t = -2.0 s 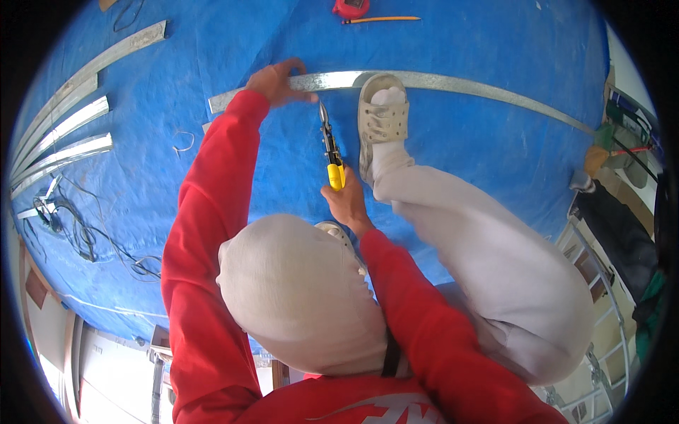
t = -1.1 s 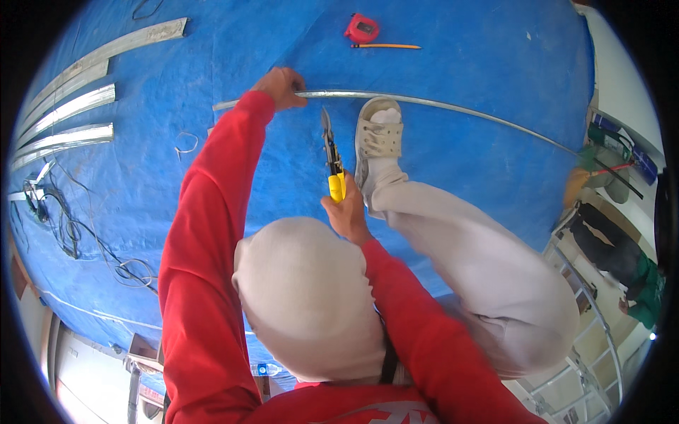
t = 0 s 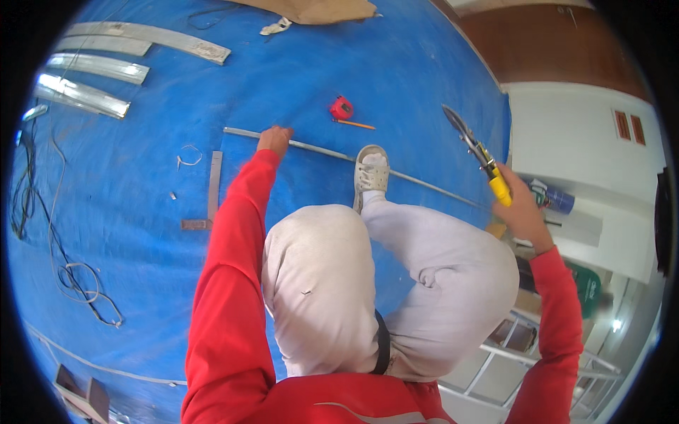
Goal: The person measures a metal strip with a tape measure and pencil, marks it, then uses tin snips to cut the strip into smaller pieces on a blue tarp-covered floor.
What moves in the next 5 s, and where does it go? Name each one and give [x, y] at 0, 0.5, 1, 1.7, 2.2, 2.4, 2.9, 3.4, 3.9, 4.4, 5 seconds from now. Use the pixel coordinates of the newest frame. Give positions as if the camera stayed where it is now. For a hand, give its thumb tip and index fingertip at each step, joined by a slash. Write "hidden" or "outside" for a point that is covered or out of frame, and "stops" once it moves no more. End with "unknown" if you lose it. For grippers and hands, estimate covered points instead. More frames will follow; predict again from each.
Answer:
yellow-handled tin snips: [486, 161] [382, 141] [343, 121] [331, 123] [331, 120] [330, 119] [327, 118] stops
long narrow metal strip: [350, 159] [337, 159] [335, 163] [336, 153] stops
left hand: [281, 138]/[286, 137] [272, 146]/[278, 145] [265, 148]/[269, 145] [364, 120]/[360, 122] [348, 102]/[349, 102] [345, 102]/[346, 101] [345, 98]/[342, 99] [338, 96]/[335, 97] [337, 93]/[333, 93] [337, 94]/[334, 94] [342, 94]/[333, 92]
right hand: [494, 204]/[494, 164] [409, 155]/[398, 129] [370, 118]/[350, 104] [353, 110]/[335, 104] [355, 110]/[331, 99] [353, 110]/[329, 99] [345, 103]/[326, 99] stops

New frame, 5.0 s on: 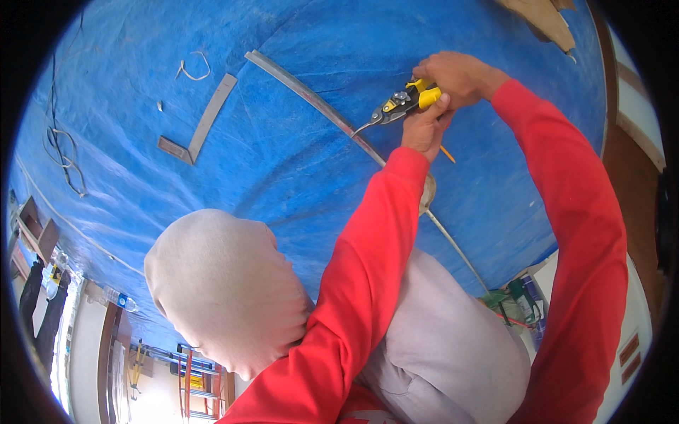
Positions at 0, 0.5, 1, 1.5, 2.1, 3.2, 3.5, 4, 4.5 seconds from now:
yellow-handled tin snips: [403, 102] [405, 103] [405, 101] [403, 99] [405, 104] [402, 103] [400, 100] [408, 93] [445, 96]
left hand: [444, 96]/[436, 81] [440, 95]/[435, 80] [439, 92]/[433, 78] [443, 93]/[438, 82] [446, 97]/[439, 87] [437, 92]/[432, 84] [437, 90]/[431, 85] [476, 187]/[470, 184] [432, 51]/[410, 47]
right hand: [438, 100]/[427, 82] [439, 100]/[429, 86] [439, 97]/[429, 81] [442, 101]/[426, 80] [442, 104]/[420, 81] [436, 94]/[425, 80] [434, 95]/[422, 78] [448, 88]/[422, 61] [471, 128]/[471, 89]

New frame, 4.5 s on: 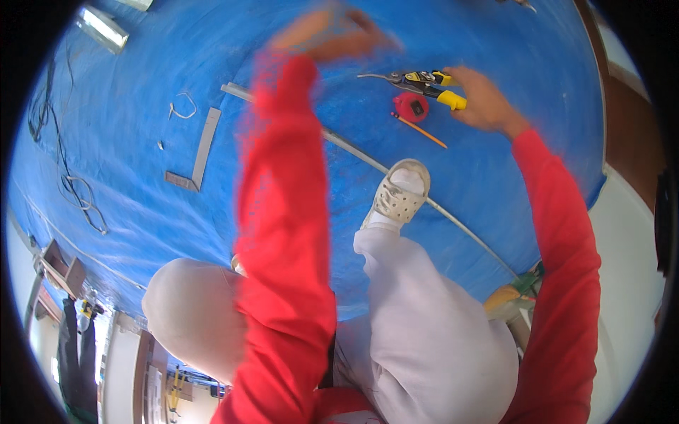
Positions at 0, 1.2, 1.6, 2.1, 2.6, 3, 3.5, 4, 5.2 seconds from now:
yellow-handled tin snips: [420, 83] [274, 93] [281, 80] [396, 78] [518, 135] [424, 124] [371, 136] [361, 121] [349, 142]
left hand: [384, 42]/[366, 44] [272, 199]/[199, 182] [274, 190]/[202, 172] [270, 181]/[198, 166] [267, 179]/[209, 189] [241, 190]/[208, 184] [328, 149]/[363, 148] [354, 122]/[371, 93] [352, 144]/[353, 118]
right hand: [454, 108]/[445, 70] [297, 117]/[301, 79] [300, 109]/[308, 76] [424, 138]/[438, 91] [512, 190]/[520, 159] [442, 166]/[446, 133] [399, 141]/[404, 102] [387, 132]/[396, 93] [380, 152]/[375, 124]

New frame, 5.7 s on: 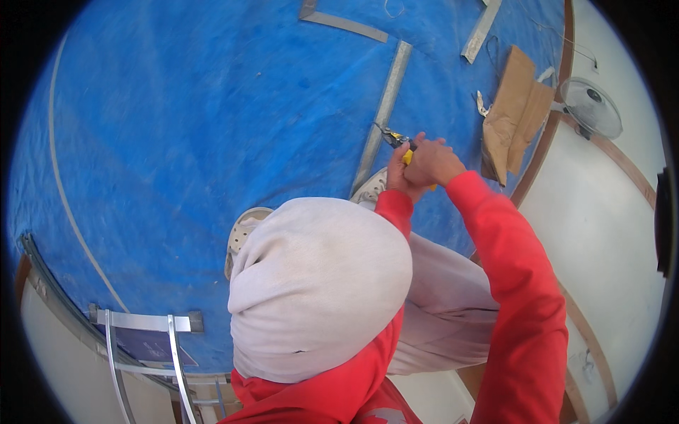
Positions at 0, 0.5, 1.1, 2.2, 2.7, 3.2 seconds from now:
yellow-handled tin snips: [400, 143] [402, 138] [402, 138] [403, 138] [416, 146] [406, 144]
left hand: [404, 142]/[424, 134] [409, 145]/[427, 129] [405, 143]/[425, 134] [411, 139]/[430, 133] [428, 149]/[446, 145] [416, 146]/[436, 140]
right hand: [410, 165]/[421, 159] [417, 153]/[428, 150] [419, 151]/[427, 152] [419, 154]/[426, 151] [429, 167]/[438, 170] [419, 160]/[430, 169]

